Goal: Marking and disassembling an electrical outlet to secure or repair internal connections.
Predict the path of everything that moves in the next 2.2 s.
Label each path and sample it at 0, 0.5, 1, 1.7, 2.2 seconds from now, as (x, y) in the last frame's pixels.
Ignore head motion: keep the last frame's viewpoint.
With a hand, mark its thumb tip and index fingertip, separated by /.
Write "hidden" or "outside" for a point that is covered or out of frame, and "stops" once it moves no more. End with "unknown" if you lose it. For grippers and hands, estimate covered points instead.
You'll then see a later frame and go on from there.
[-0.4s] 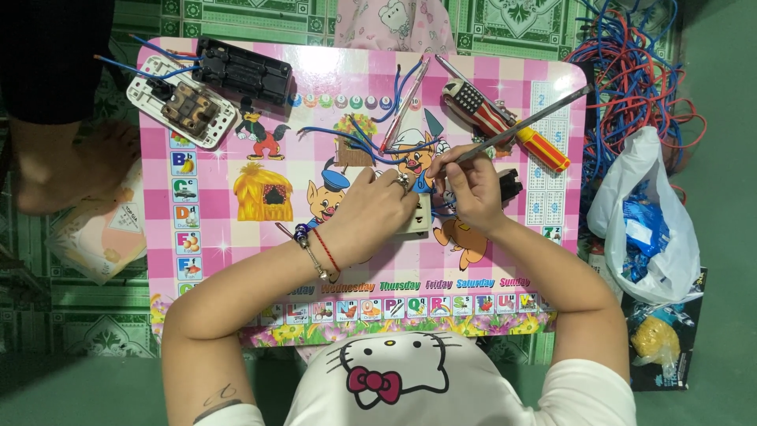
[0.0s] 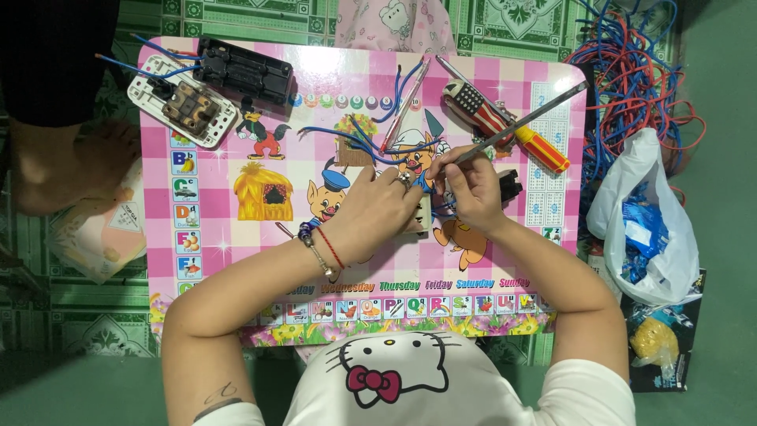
left hand: (418, 225)/(413, 193) (417, 219)/(415, 197) (407, 203)/(412, 198) (405, 202)/(413, 197) (348, 144)/(352, 142)

